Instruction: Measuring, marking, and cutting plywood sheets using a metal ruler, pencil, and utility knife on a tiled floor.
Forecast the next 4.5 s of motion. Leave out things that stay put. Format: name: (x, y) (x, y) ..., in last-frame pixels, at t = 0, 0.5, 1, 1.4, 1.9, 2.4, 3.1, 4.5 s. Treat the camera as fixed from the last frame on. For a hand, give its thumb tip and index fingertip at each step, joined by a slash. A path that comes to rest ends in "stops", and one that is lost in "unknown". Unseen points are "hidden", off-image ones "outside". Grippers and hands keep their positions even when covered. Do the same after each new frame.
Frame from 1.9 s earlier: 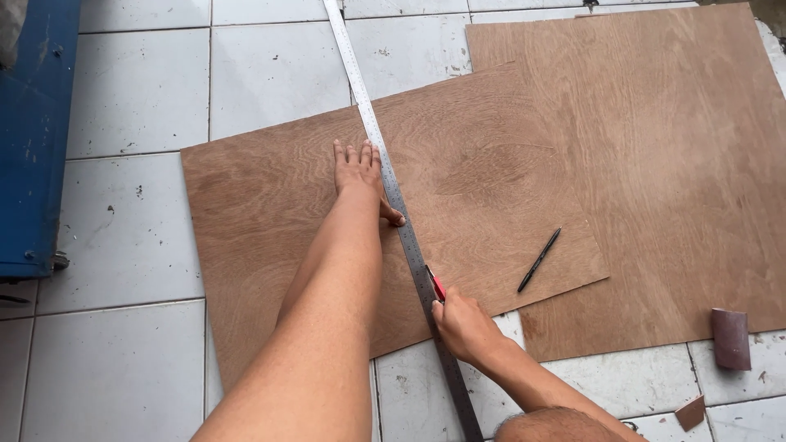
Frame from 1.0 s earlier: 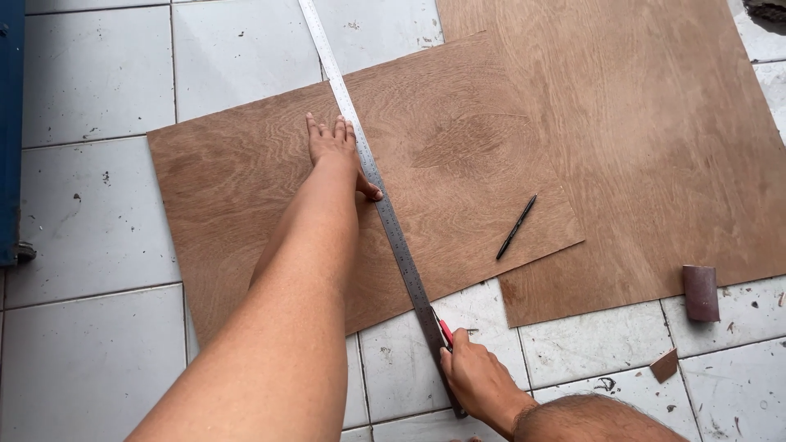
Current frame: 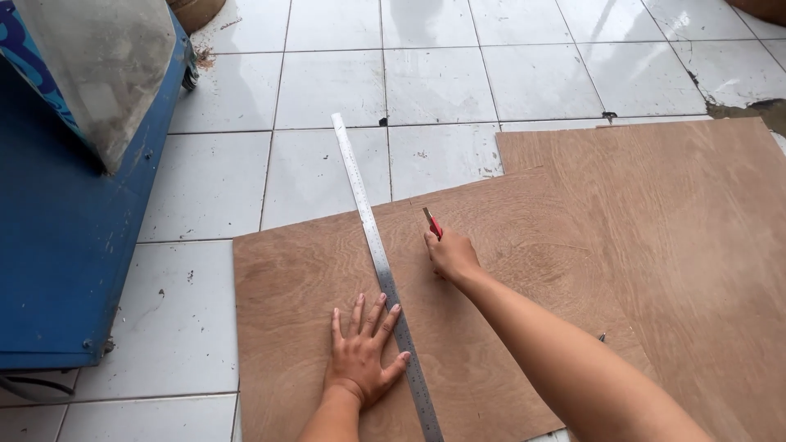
long steel ruler: (384, 276) (379, 251) (383, 260) (390, 286) (405, 333) (420, 340) (421, 400) (438, 282)
red utility knife: (436, 228) (419, 212) (426, 227) (443, 271) (441, 272) (480, 369) outside (502, 320)
larger plywood panel: (313, 331) (313, 331) (313, 331) (313, 331) (313, 331) (313, 331) (313, 331) (347, 335)
left hand: (408, 353)/(397, 304) (412, 351)/(396, 303) (412, 348)/(396, 302) (420, 360)/(401, 308) outside/(445, 399) (445, 441)/(444, 391) outside/(430, 398) (266, 361)/(266, 377)
right hand: (431, 233)/(433, 247) (416, 217)/(423, 227) (423, 239)/(425, 247) (442, 283)/(447, 292) (443, 279)/(443, 284) (483, 386)/(486, 392) outside (472, 352)/(506, 330)

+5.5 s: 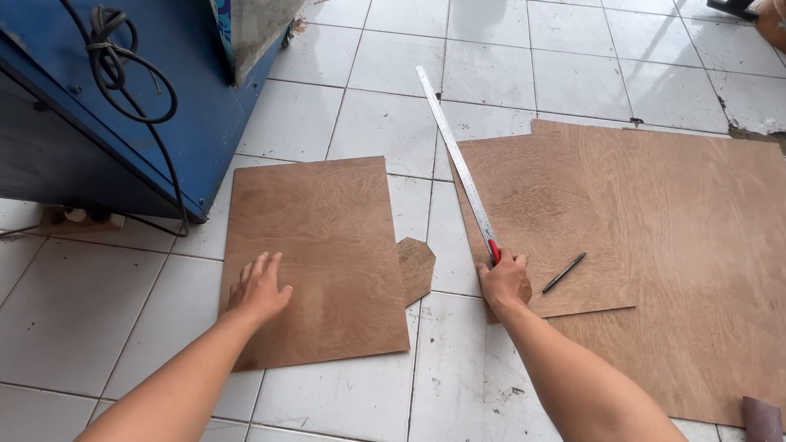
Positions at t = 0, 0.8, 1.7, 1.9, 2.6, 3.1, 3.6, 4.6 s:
long steel ruler: (468, 184) (502, 212) (502, 212) (502, 212) (502, 212) (502, 212) (502, 212) (509, 220)
red utility knife: (495, 252) (418, 266) (370, 251) (362, 242) (522, 281) (620, 211) (621, 219) (549, 253)
larger plywood panel: (317, 258) (317, 253) (177, 170) (187, 177) (344, 154) stops
small polygonal wood piece: (414, 269) (414, 269) (414, 269) (414, 269) (397, 276) (460, 240) hidden hidden
left hand: (285, 290)/(277, 259) (227, 257)/(223, 259) (104, 123)/(101, 130) (131, 121)/(95, 82) (418, 276)/(400, 246) (458, 232)/(447, 236) (531, 284)/(532, 265) (477, 295)/(485, 261)
right hand: (482, 267)/(497, 254) (419, 274)/(418, 284) (371, 246)/(375, 252) (376, 243)/(381, 242) (505, 302)/(516, 285) (585, 223)/(595, 227) (585, 243)/(591, 242) (525, 289)/(528, 285)

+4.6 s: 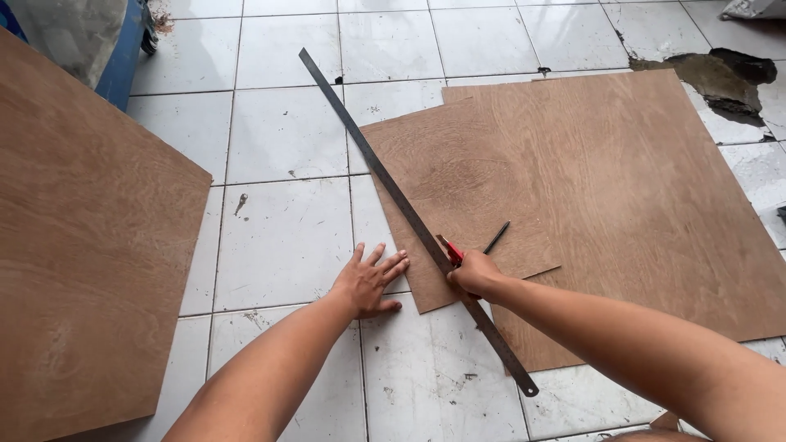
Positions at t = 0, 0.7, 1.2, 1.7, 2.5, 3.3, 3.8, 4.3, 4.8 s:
long steel ruler: (414, 219) (427, 181) (448, 252) (500, 267) (491, 260) (488, 266) (488, 257) (489, 266) (486, 266)
red utility knife: (453, 253) (522, 236) (543, 258) (580, 261) (407, 320) stops
black pen: (496, 238) (496, 238) (496, 238) (496, 238) (496, 238) (472, 185) (475, 170) (467, 175) (472, 185)
smaller plywood panel: (457, 196) (414, 221) (394, 211) (395, 218) (391, 209) stops
left hand: (399, 303)/(403, 262) (379, 283)/(388, 224) (395, 289)/(371, 252) (280, 255)/(253, 246) (310, 248)/(282, 249) (319, 234)/(281, 249) (301, 233)/(282, 248) stops
right hand: (450, 281)/(453, 275) (504, 242)/(524, 266) (527, 266)/(548, 280) (583, 270)/(595, 276) (420, 281)/(427, 272) (474, 211)/(477, 213) (480, 230)/(480, 234) stops

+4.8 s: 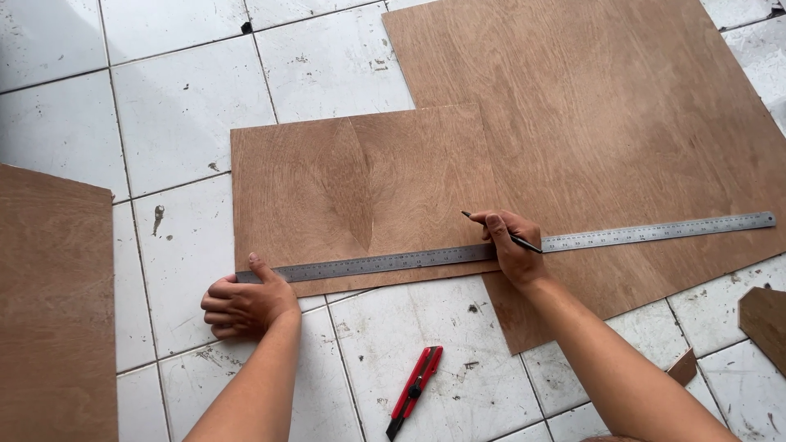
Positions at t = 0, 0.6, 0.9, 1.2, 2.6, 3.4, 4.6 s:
long steel ruler: (491, 252) (489, 253) (489, 253) (490, 254) (456, 233) (400, 234) (431, 203)
black pen: (504, 232) (508, 236) (505, 236) (503, 239) (491, 230) (447, 219) (401, 192)
smaller plywood panel: (362, 199) (362, 199) (362, 199) (362, 199) (323, 275) (309, 305) (309, 305)
left hand: (250, 254)/(232, 280) (247, 256)/(229, 281) (246, 256)/(228, 282) (243, 257)/(226, 282) (335, 323)/(301, 287) (177, 275)/(124, 305) (166, 269)/(124, 293)
right hand: (488, 211)/(476, 212) (482, 222)/(476, 242) (478, 222)/(473, 242) (476, 221)/(471, 241) (465, 241)/(466, 219) (419, 230)/(416, 202) (359, 181)/(370, 212)

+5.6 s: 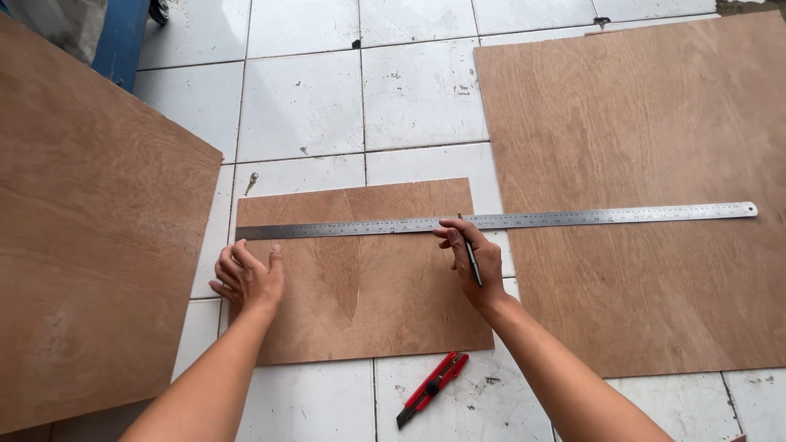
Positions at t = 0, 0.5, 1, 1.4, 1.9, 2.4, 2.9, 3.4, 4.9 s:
long steel ruler: (494, 222) (548, 296) (548, 296) (548, 296) (548, 296) (488, 238) (433, 168) (437, 246) (412, 207)
red utility knife: (435, 386) (435, 386) (435, 386) (435, 386) (435, 386) (435, 386) (435, 386) (378, 388) (468, 342)
black pen: (470, 255) (485, 284) outside outside (498, 265) (564, 228) (485, 201) (487, 272) (523, 310)
left hand: (280, 248)/(249, 245) (443, 328)/(434, 305) outside/(528, 390) outside/(556, 371) (440, 318)/(428, 276) (419, 313)/(391, 259) (426, 313)/(409, 309) (395, 376)/(395, 356) (423, 226)/(407, 197)
right hand: (451, 229)/(438, 224) (459, 301)/(449, 280) outside outside (496, 290)/(497, 252) (546, 243)/(558, 227) (474, 202)/(479, 201) (490, 284)/(486, 263) (445, 363)/(474, 325)

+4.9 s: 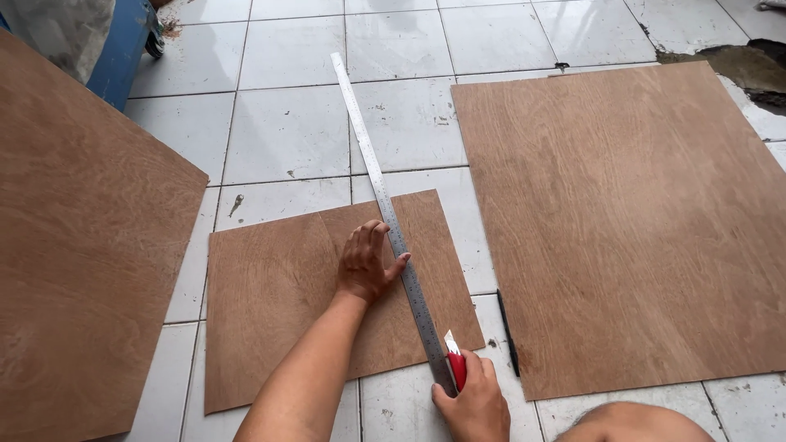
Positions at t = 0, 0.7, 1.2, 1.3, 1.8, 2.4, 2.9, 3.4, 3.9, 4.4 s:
long steel ruler: (394, 233) (402, 232) (403, 233) (404, 233) (404, 241) (404, 241) (405, 255) (401, 249) (392, 220) (394, 222)
red utility knife: (457, 367) (452, 369) (452, 370) (452, 369) (453, 375) (452, 373) (452, 374) (459, 303) (412, 204) (407, 218)
left hand: (404, 253)/(388, 225) (412, 259)/(397, 227) (411, 260)/(397, 228) (411, 260)/(397, 228) (412, 263)/(397, 229) (419, 284)/(397, 229) (417, 317)/(396, 234) (420, 319)/(396, 240) (416, 310)/(397, 237) (419, 312)/(397, 237)
right hand: (434, 393)/(460, 352) (435, 388)/(453, 361) (434, 391)/(452, 365) (434, 391)/(454, 363) (437, 394)/(453, 365) (434, 393)/(451, 369) (433, 397)/(451, 369) (444, 316)/(455, 297) (408, 213)/(415, 217) (400, 231)/(412, 236)

